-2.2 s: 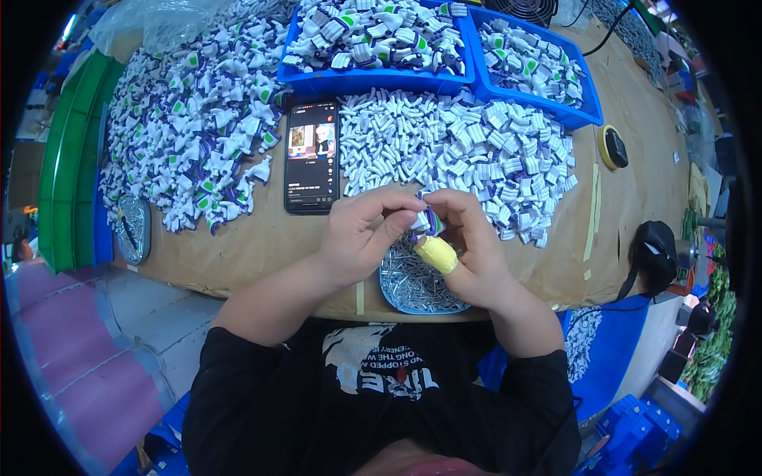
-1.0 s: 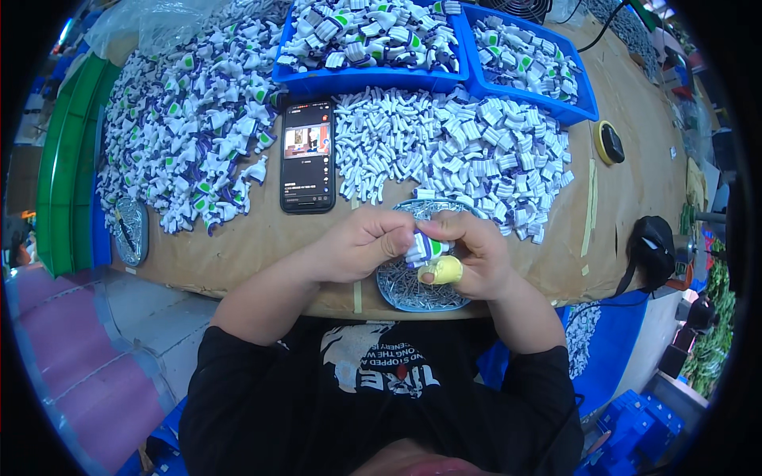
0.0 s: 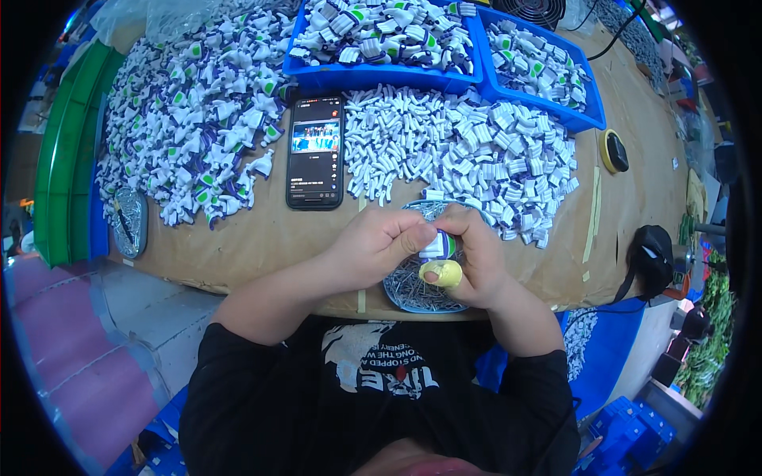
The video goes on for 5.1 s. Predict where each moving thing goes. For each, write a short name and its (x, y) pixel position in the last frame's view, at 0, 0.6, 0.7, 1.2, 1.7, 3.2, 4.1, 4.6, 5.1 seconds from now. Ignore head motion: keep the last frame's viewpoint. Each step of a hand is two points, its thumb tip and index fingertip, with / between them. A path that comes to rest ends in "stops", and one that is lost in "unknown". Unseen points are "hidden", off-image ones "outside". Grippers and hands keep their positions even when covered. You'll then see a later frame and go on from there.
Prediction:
white, purple and green toy hand: (438, 245) (437, 227) (501, 169) hidden hidden hidden hidden hidden hidden
white, purple and green toy palm: hidden hidden hidden (279, 108) (386, 183) (436, 200) (432, 197) (436, 207) (488, 157)
left hand: (434, 232)/(423, 250) (411, 213)/(406, 198) (351, 151)/(345, 136) (274, 120)/(267, 105) (375, 158)/(373, 156) (424, 224)/(421, 204) (419, 223)/(417, 209) (418, 231)/(427, 225) (394, 183)/(405, 169)
right hand: (414, 279)/(432, 227) (449, 240)/(446, 212) (507, 213)/(509, 167) (436, 282)/(410, 266) (447, 280)/(416, 273) (458, 247)/(458, 227) (447, 236)/(441, 220) (439, 246)/(437, 229) (476, 192)/(493, 140)

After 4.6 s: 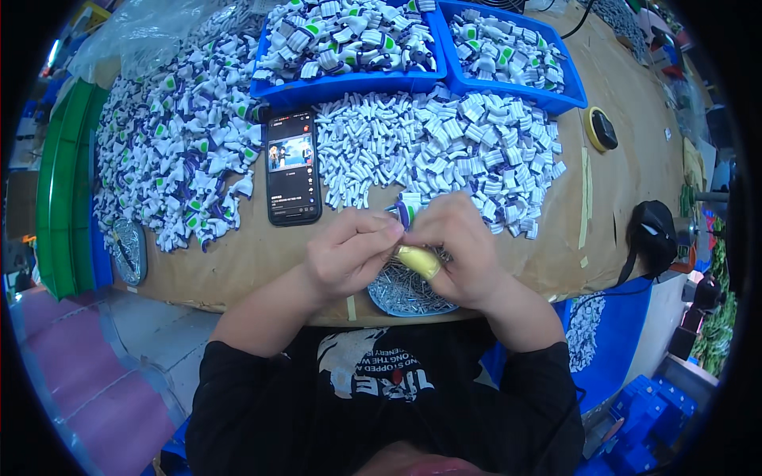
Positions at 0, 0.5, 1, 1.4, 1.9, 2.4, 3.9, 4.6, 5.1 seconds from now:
white, purple and green toy palm: (407, 211) (459, 153) (499, 154) (484, 191) (428, 207) (413, 218) (416, 220) (415, 232) (422, 248)
white ribbed toy finger piece: hidden hidden hidden (414, 203) (414, 211) (390, 217) (387, 217) (399, 231) (406, 249)
thin metal pin: hidden hidden hidden (483, 211) (440, 217) (406, 221) (409, 221) hidden hidden
left hand: (394, 237)/(398, 230) (370, 191)/(378, 176) (386, 195)/(384, 187) (400, 220)/(397, 206) (387, 208)/(388, 200) (397, 224)/(391, 213) (392, 223)/(392, 207) (374, 226)/(379, 195) (395, 244)/(400, 259)
right hand: (415, 249)/(409, 234) (452, 190)/(462, 135) (480, 183)/(495, 129) (468, 228)/(485, 156) (428, 232)/(416, 181) (417, 244)/(412, 209) (417, 243)/(419, 212) (409, 251)/(400, 211) (408, 289)/(408, 230)

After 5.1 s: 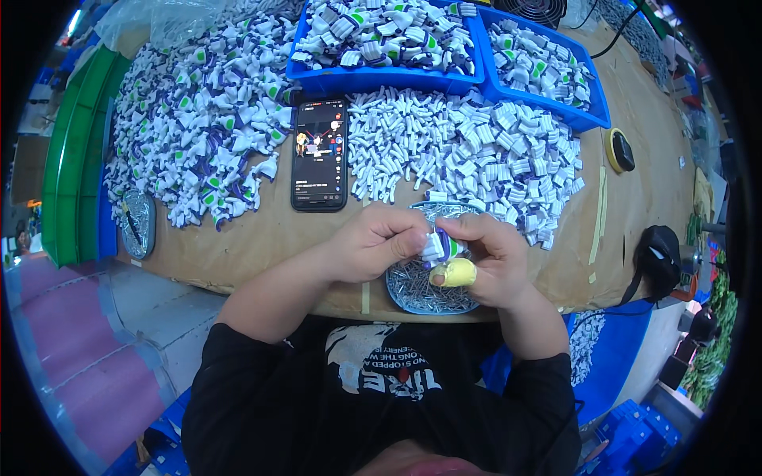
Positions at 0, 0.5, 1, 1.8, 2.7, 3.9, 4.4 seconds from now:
white, purple and green toy palm: (449, 246) (443, 257) (449, 241) (445, 237) (446, 247) (453, 220) (448, 216)
white ribbed toy finger piece: (432, 246) (428, 259) (433, 243) (425, 237) (428, 244) (433, 217) (429, 211)
left hand: (424, 239)/(425, 255) (425, 234)/(444, 258) (432, 229)/(427, 255) (427, 244)/(431, 227) (429, 227)/(434, 244) (422, 225)/(437, 212) (410, 224)/(430, 203)
right hand: (429, 286)/(436, 227) (430, 282)/(430, 238) (417, 270)/(435, 223) (443, 245)/(447, 221) (409, 273)/(442, 235) (425, 245)/(438, 202) (464, 217)/(438, 210)

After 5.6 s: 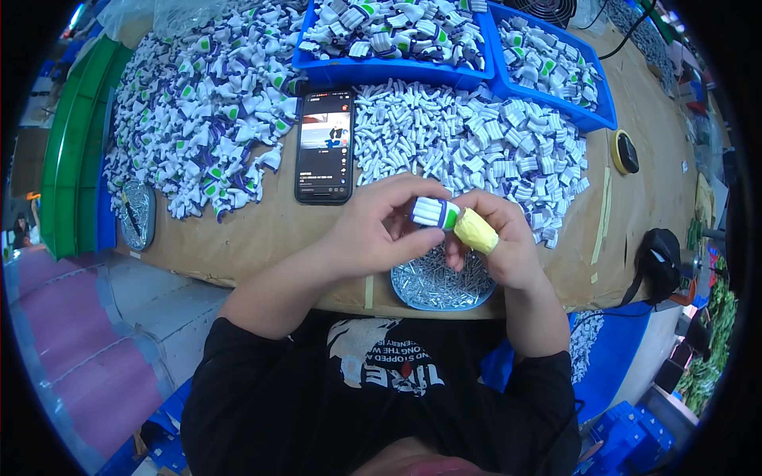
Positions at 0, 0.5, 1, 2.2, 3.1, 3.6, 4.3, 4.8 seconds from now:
white ribbed toy finger piece: (426, 212) (422, 228) (419, 224) hidden hidden hidden hidden hidden
white, purple and green toy palm: hidden hidden hidden hidden (442, 198) (442, 207) (492, 155) (506, 154)
thin metal pin: hidden hidden hidden hidden (441, 215) (443, 233) (484, 173) (497, 171)
left hand: (442, 230)/(448, 198) (422, 239)/(446, 205) (421, 237)/(445, 200) (286, 131)/(283, 124) (431, 222)/(435, 198) (432, 228)/(433, 214) (420, 194)/(419, 184) (415, 188)/(421, 178)
right hand: (464, 222)/(445, 216) (459, 227)/(444, 231) (457, 224)/(437, 222) (451, 279)/(426, 267) (458, 231)/(459, 215) (444, 240)/(451, 189) (487, 197)/(495, 139) (486, 188)/(503, 136)

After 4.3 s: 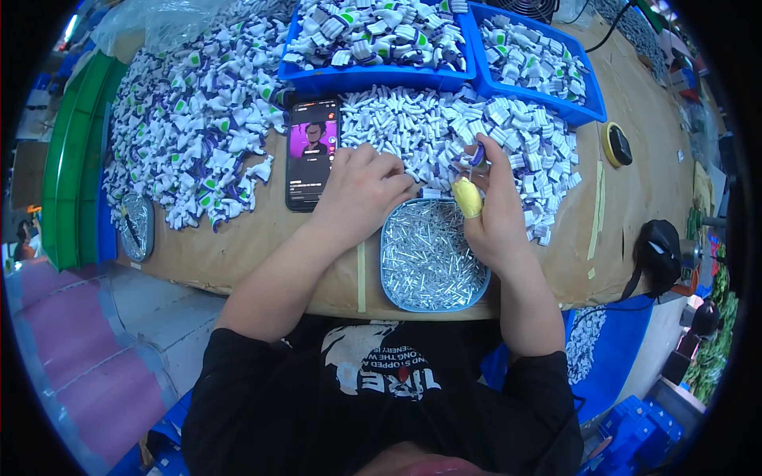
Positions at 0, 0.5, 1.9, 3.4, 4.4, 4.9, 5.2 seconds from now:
white, purple and green toy palm: (477, 155) (491, 153) (434, 213) (429, 219) (434, 223) (437, 225) (432, 214)
thin metal pin: (470, 173) (483, 170) (430, 217) hidden hidden hidden hidden
white ribbed toy finger piece: hidden hidden (427, 200) (407, 210) (415, 217) (419, 221) (416, 209)
left hand: (408, 197)/(407, 187) (403, 192)/(407, 181) (417, 216)/(417, 207) (410, 217)/(412, 200) (410, 235)/(427, 226) (414, 222)/(422, 183) (416, 214)/(419, 196)
right hand: (474, 196)/(479, 138) (472, 188)/(487, 135) (437, 239)/(427, 190) (432, 240)/(430, 216) (427, 249)/(416, 205) (428, 242)/(426, 204) (431, 233)/(440, 203)

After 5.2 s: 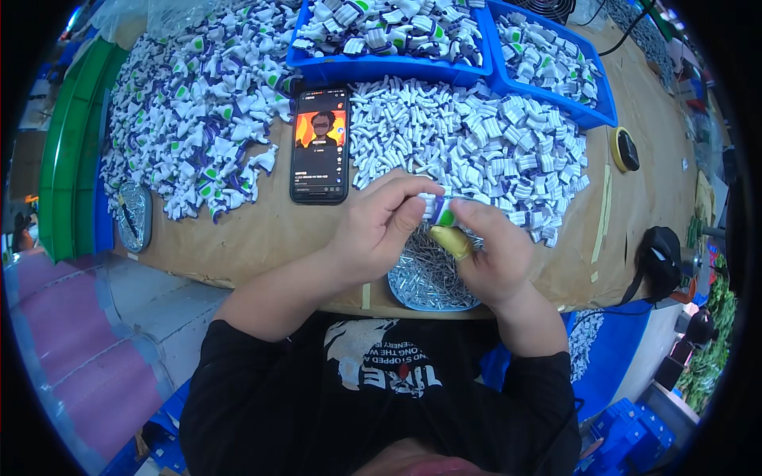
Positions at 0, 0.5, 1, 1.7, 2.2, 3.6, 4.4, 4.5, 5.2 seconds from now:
white, purple and green toy palm: (444, 212) (426, 230) (447, 222) (445, 230) (540, 95) hidden hidden hidden hidden
white ribbed toy finger piece: (427, 206) (429, 213) (431, 220) (429, 226) hidden hidden hidden hidden hidden
thin metal pin: hidden hidden hidden hidden hidden hidden (436, 234) (437, 233) (436, 250)
left hand: (429, 211)/(431, 192) (427, 207)/(416, 212) (426, 207)/(431, 222) (424, 209)/(428, 224) (280, 109)/(280, 90) (414, 180)/(420, 177) (422, 203)/(428, 182) (422, 205)/(429, 183) (427, 211)/(434, 192)
right hand: (441, 231)/(452, 201) (435, 239)/(437, 212) (426, 241)/(441, 204) (420, 245)/(437, 211) (550, 188)/(549, 121) (431, 273)/(417, 264) (456, 246)/(454, 234) (460, 244)/(458, 230) (458, 251)/(453, 238)

